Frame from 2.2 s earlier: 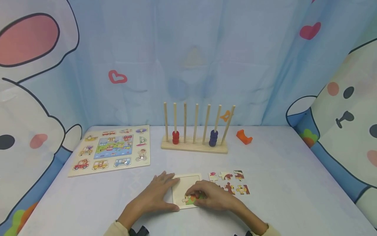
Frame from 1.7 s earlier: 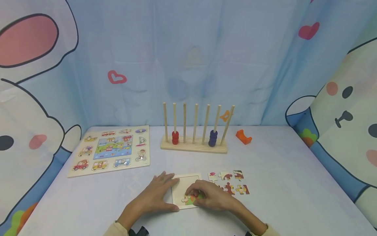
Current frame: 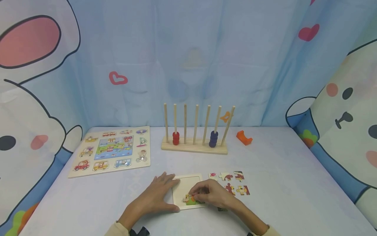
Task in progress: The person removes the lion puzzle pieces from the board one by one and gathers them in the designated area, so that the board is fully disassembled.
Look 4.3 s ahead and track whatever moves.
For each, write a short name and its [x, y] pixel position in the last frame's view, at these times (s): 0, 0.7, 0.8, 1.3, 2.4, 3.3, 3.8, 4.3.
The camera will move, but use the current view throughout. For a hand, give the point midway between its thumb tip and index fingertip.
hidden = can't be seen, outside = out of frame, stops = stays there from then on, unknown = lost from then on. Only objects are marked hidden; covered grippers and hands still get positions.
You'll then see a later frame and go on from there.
yellow and green lion puzzle piece: [190, 200] [193, 193] [195, 190] [201, 187] [232, 197] [235, 204] stops
right hand: [202, 194] [205, 186] [206, 184] [213, 180] [242, 190] [245, 196] stops

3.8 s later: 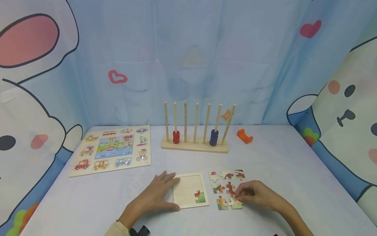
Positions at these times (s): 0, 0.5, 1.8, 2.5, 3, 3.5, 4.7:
green and brown corner puzzle piece: [200, 197] [200, 197] [200, 197] [199, 197] [199, 197] [199, 197] [218, 188]
right hand: [246, 196] [245, 195] [209, 191] [208, 189] [208, 189] [208, 189] [226, 182]

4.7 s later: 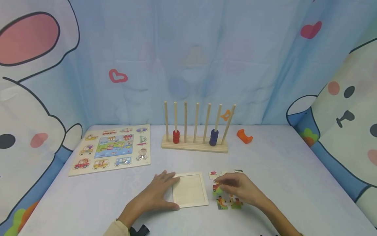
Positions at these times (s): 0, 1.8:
green and brown corner puzzle piece: [218, 188] [249, 202]
right hand: [226, 182] [254, 192]

